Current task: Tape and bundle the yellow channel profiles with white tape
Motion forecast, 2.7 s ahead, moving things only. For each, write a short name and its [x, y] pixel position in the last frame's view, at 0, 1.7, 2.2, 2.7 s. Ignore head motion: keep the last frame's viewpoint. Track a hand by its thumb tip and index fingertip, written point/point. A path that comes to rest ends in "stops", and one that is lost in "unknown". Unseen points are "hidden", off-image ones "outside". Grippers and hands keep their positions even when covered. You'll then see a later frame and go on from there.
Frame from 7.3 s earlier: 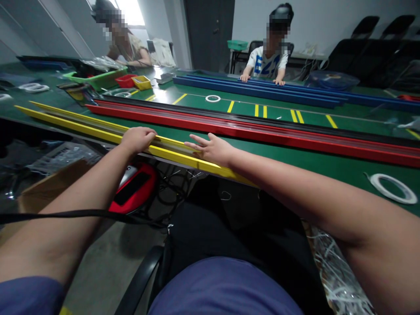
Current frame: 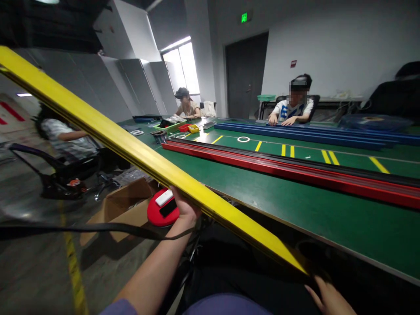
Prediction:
long yellow channel profile: [172, 178] outside outside outside
left hand: [170, 186]/[191, 178] [385, 251]/[368, 225] outside outside/[367, 282]
right hand: [306, 284]/[302, 273] [312, 254]/[316, 229] unknown

